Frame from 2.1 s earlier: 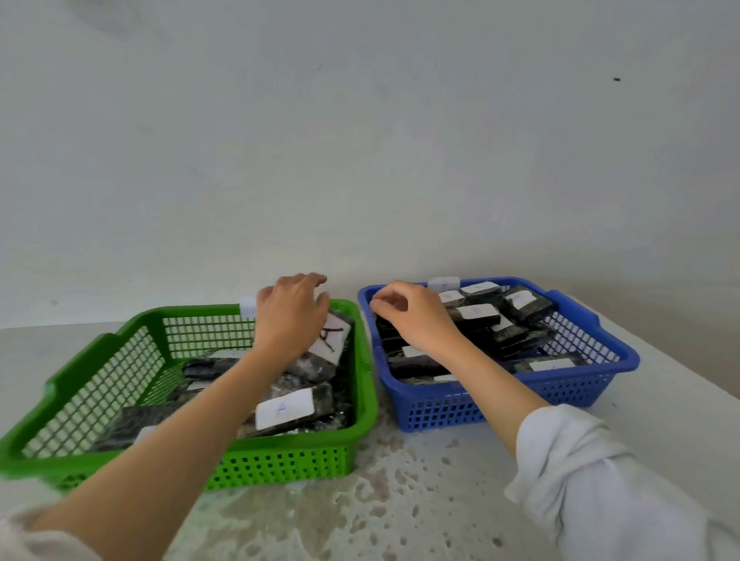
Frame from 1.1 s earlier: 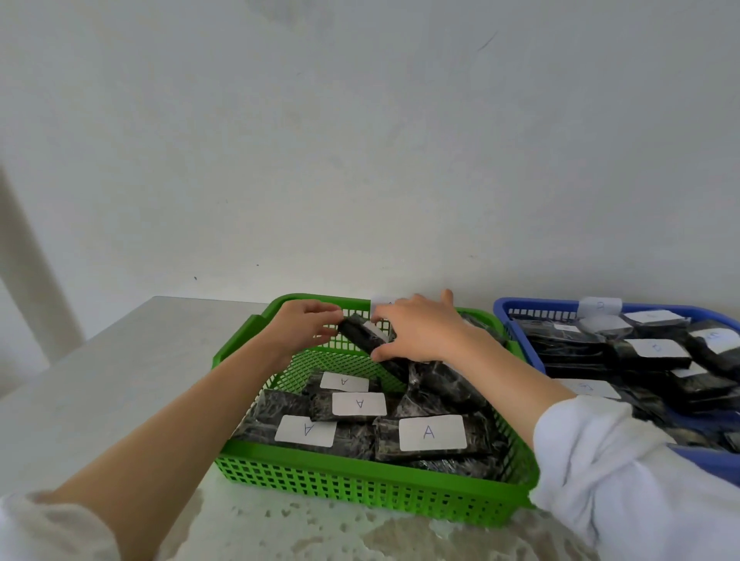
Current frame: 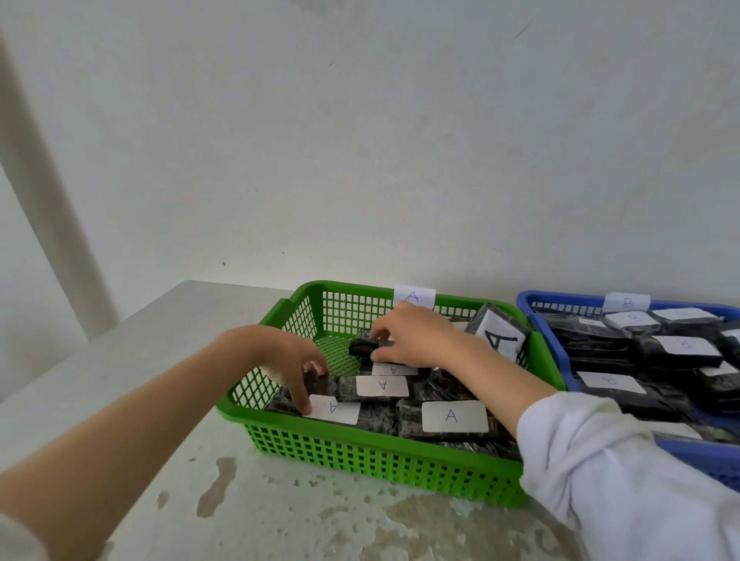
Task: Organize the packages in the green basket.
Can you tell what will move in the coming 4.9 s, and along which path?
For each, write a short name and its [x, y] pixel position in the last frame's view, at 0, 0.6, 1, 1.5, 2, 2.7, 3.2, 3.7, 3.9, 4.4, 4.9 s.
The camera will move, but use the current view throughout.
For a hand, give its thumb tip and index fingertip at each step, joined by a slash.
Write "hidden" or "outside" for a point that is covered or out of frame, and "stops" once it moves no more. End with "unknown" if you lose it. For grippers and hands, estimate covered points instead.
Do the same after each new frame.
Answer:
black box-shaped package with bold A label: [498, 334] [498, 334] [498, 334] [498, 334] [504, 326] [506, 290] [535, 289] [533, 292] [520, 296] [570, 292] [556, 295]
thick black wrapped package labeled A: hidden hidden hidden hidden [459, 358] [459, 358] [462, 346] [425, 311] [401, 317] [439, 324] [439, 324]
crinkly wrapped black package with small label: [445, 387] [445, 387] [445, 387] [445, 387] [445, 387] [445, 387] [445, 387] [445, 387] [445, 387] [462, 411] [450, 388]
large flat black package labeled A: [332, 409] [334, 394] [333, 387] [350, 412] stops
small flat black package labeled A: hidden [378, 322] [374, 310] [390, 336] [443, 323] [361, 330] [333, 360] stops
wide black package labeled A: [370, 348] [392, 347] stops
left hand: [319, 406]/[328, 371] [328, 377]/[333, 346] [325, 370]/[330, 348] [357, 305]/[350, 316] [458, 331]/[435, 317] [344, 325]/[337, 318] [481, 357]/[448, 319] [425, 291]/[408, 276] [406, 318]/[398, 283] [469, 405]/[459, 382] [454, 363]/[424, 360]
right hand: [368, 352]/[370, 335] [372, 342]/[372, 307] [362, 326]/[367, 294] [385, 331]/[387, 311] [480, 356]/[492, 282] [481, 294]/[519, 241] [508, 294]/[547, 243] [504, 297]/[543, 244] [489, 303]/[527, 250] [532, 294]/[579, 245] [517, 298]/[561, 246]

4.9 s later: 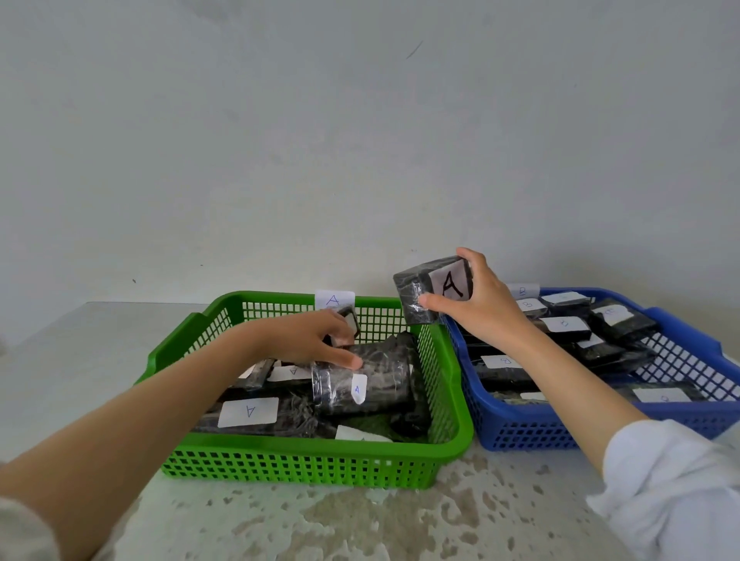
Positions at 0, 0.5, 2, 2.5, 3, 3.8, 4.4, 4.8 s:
black box-shaped package with bold A label: [434, 288] [421, 280] [385, 325] [384, 339] stops
thick black wrapped package labeled A: [345, 320] [345, 320] [271, 294] [345, 286] [345, 290] [313, 310] [318, 315] [356, 280]
crinkly wrapped black package with small label: [363, 384] [335, 338] [382, 382] stops
small flat black package labeled A: [251, 372] [251, 372] [251, 372] [251, 372] [251, 372] [227, 400] [227, 368] [263, 316]
left hand: [366, 360]/[340, 360] [339, 324]/[305, 333] [277, 290]/[265, 258] [363, 287]/[329, 256] [278, 338]/[281, 322] [261, 410]/[269, 373] [254, 354]/[253, 351] [251, 304]/[274, 290]
right hand: [419, 294]/[456, 244] [409, 285]/[451, 237] [372, 333]/[383, 293] [371, 267]/[373, 271] [345, 274]/[366, 264] [313, 298]/[332, 266] [319, 300]/[325, 276] [363, 265]/[370, 251]

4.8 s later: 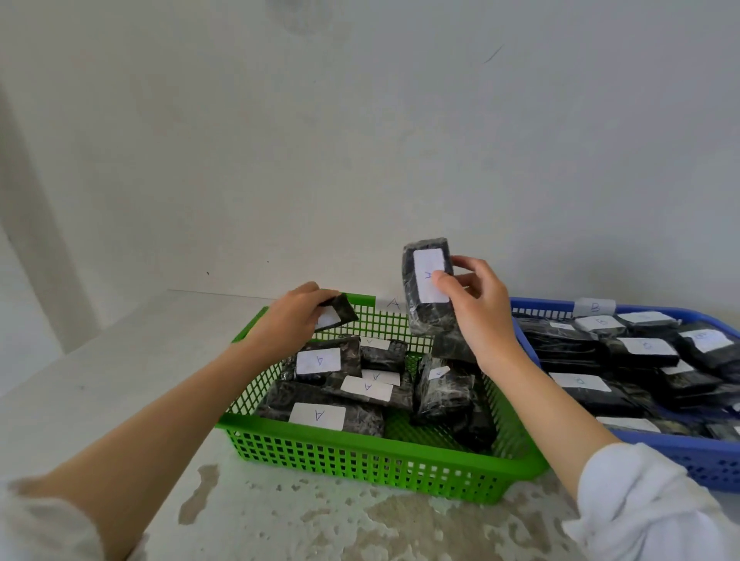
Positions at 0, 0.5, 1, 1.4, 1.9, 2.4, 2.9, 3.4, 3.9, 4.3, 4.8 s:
thick black wrapped package labeled A: [429, 286] [439, 292] [434, 298] [440, 290] [408, 307] [420, 300] [454, 285] [455, 289] [402, 306] [382, 353] [331, 333]
thin black package labeled A: [367, 390] [367, 390] [367, 390] [367, 390] [367, 390] [367, 390] [395, 396] [377, 379] [365, 380] stops
small flat black package labeled A: [331, 315] [322, 341] [313, 369] stops
wide black package labeled A: [377, 350] [377, 350] [395, 351] [403, 323] [302, 356] [306, 430] [290, 440] stops
left hand: [319, 302]/[340, 290] [367, 332]/[337, 334] [375, 347]/[346, 332] [391, 306]/[381, 289] [291, 319]/[288, 310] [298, 380]/[303, 378] [397, 407]/[386, 379] [398, 370]/[373, 360] [352, 406]/[333, 392] [326, 305]/[341, 326] [321, 309]/[306, 303]
right hand: [435, 271]/[442, 257] [447, 278]/[456, 265] [442, 282]/[450, 272] [448, 277]/[459, 264] [409, 290]/[423, 271] [423, 286]/[433, 266] [462, 272]/[469, 256] [464, 274]/[470, 261] [406, 291]/[411, 273] [373, 333]/[376, 327] [387, 378]/[392, 385]

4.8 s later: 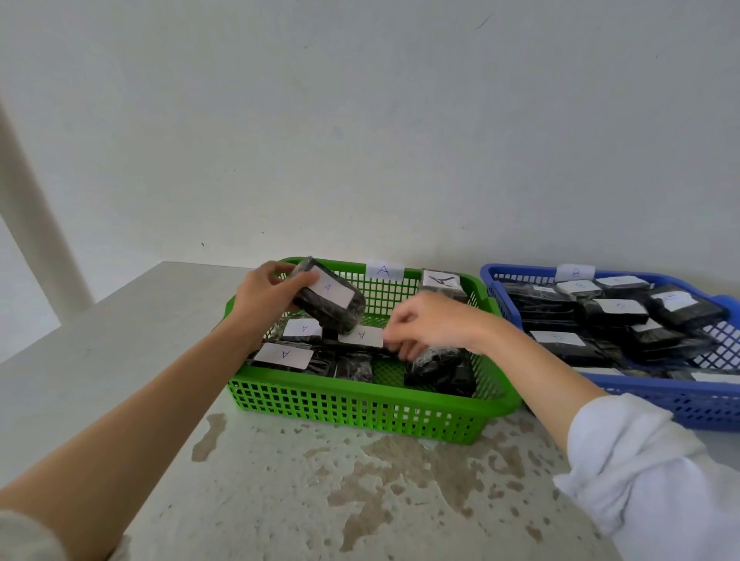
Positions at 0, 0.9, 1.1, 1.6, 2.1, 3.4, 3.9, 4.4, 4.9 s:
black box-shaped package with bold A label: [443, 286] [443, 286] [443, 286] [443, 286] [443, 286] [449, 295] [474, 266] [505, 247] [497, 234]
thick black wrapped package labeled A: [327, 295] [337, 290] [380, 350] [434, 387] [429, 385] [437, 383] stops
crinkly wrapped black package with small label: [435, 364] [435, 364] [435, 364] [435, 364] [435, 364] [435, 364] [435, 364] [432, 349] [390, 273]
slim black package labeled A: hidden [433, 314] [458, 273] [449, 282] [443, 287] [366, 342] stops
left hand: [317, 271]/[303, 267] [316, 267]/[315, 268] [361, 324]/[360, 329] [423, 381]/[409, 372] [407, 370]/[411, 362] [389, 332]/[382, 324] [441, 325]/[417, 307] [458, 340]/[421, 300] [395, 244]/[374, 246]
right hand: [381, 333]/[385, 340] [412, 276]/[408, 274] [459, 232]/[451, 231] [453, 241]/[446, 236] [443, 243]/[429, 234] [431, 277]/[426, 262] [447, 279]/[449, 253] [479, 260]/[485, 229] [477, 240]/[486, 211]

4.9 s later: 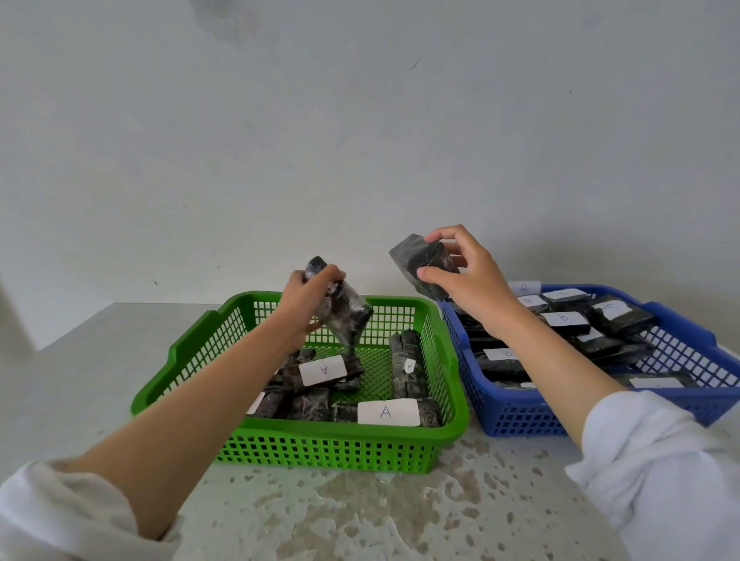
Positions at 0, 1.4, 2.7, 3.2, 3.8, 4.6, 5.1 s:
black box-shaped package with bold A label: [422, 265] [337, 321] [276, 279] [318, 293] [321, 302] [309, 286] [301, 284]
crinkly wrapped black package with small label: [339, 304] [222, 395] [251, 395] stops
slim black package labeled A: [324, 370] [324, 370] [381, 328] [401, 345] [402, 347] [408, 337] hidden
thin black package labeled A: [316, 372] [316, 372] [316, 372] [316, 372] [316, 372] [321, 369] [387, 321]
left hand: [343, 274]/[325, 277] [258, 408]/[304, 369] [262, 271]/[255, 261] [303, 283]/[294, 272] [308, 292]/[298, 282] [292, 279]/[274, 264] [286, 275]/[265, 260]
right hand: [418, 267]/[423, 240] [339, 330]/[340, 315] [383, 333]/[376, 310] [397, 375]/[405, 344] [394, 373]/[398, 349] [331, 390]/[329, 356] [407, 308]/[391, 314]

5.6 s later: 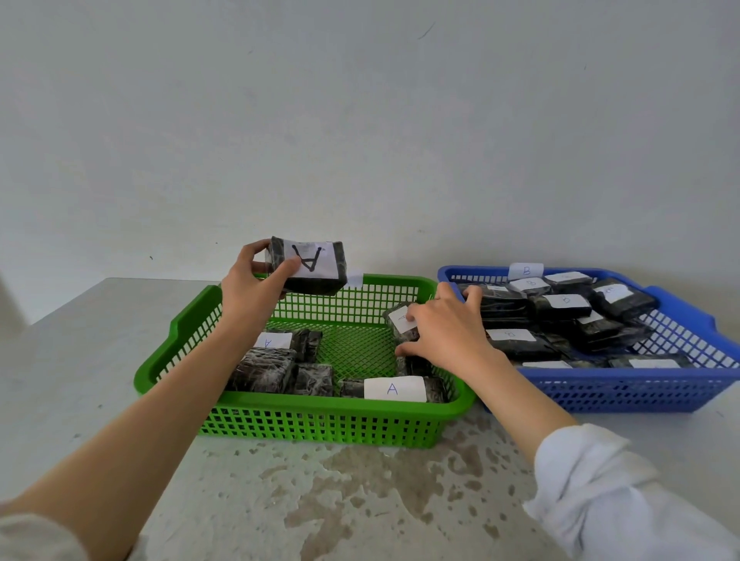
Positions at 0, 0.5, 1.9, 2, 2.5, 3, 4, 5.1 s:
black box-shaped package with bold A label: [309, 265] [311, 267] [376, 349] [368, 348] [368, 348] [368, 348] [368, 348] hidden
small flat black package labeled A: [274, 341] [274, 341] hidden hidden [278, 342] [329, 293] [384, 350] hidden
flat black package with white label: hidden hidden hidden hidden hidden [277, 339] [287, 331] [382, 342]
left hand: [293, 255]/[271, 238] [297, 257]/[275, 240] [386, 332]/[375, 332] [384, 320]/[374, 318] [276, 348]/[282, 325] [328, 284]/[329, 283] [301, 328]/[298, 316] [377, 320]/[363, 316]
right hand: [388, 347]/[410, 315] [397, 344]/[396, 315] [401, 335]/[396, 310] [397, 334]/[396, 309] [369, 337]/[369, 316] [340, 285]/[340, 279] [379, 324]/[375, 300] [378, 337]/[385, 312]

